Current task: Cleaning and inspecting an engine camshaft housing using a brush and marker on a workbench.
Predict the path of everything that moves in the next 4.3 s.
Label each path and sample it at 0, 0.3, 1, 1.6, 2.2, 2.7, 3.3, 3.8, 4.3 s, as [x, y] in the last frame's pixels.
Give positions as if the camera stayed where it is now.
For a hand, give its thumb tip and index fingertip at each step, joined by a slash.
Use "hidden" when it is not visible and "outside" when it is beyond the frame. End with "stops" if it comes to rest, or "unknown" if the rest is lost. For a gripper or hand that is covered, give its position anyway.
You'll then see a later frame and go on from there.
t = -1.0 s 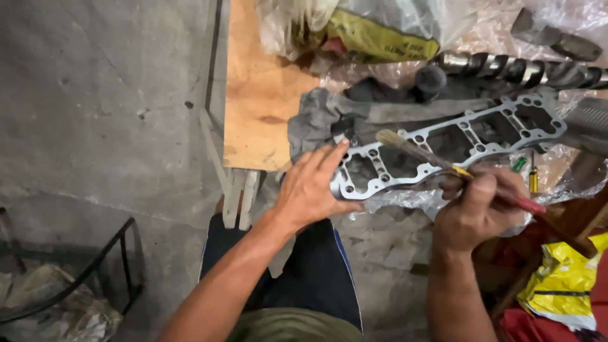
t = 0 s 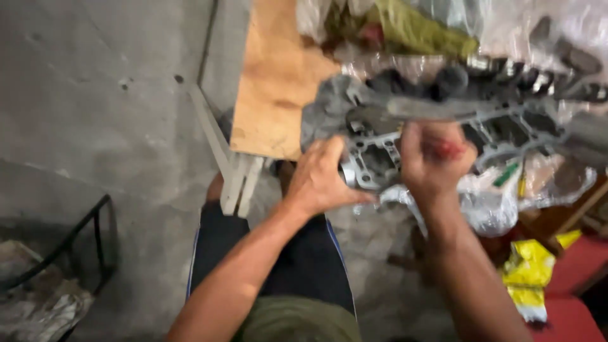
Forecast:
red-handled paintbrush: [439, 147] [462, 127] [446, 124] [434, 119] [436, 156] [457, 129] [449, 136] [455, 137] [450, 148]
right hand: [412, 129]/[415, 131] [429, 107]/[431, 114] [433, 115]/[434, 121] [411, 122]/[414, 126] [416, 128]/[423, 142] [426, 121]/[428, 124] [424, 117]/[427, 121] [432, 125]/[432, 128] [425, 131]/[428, 139]

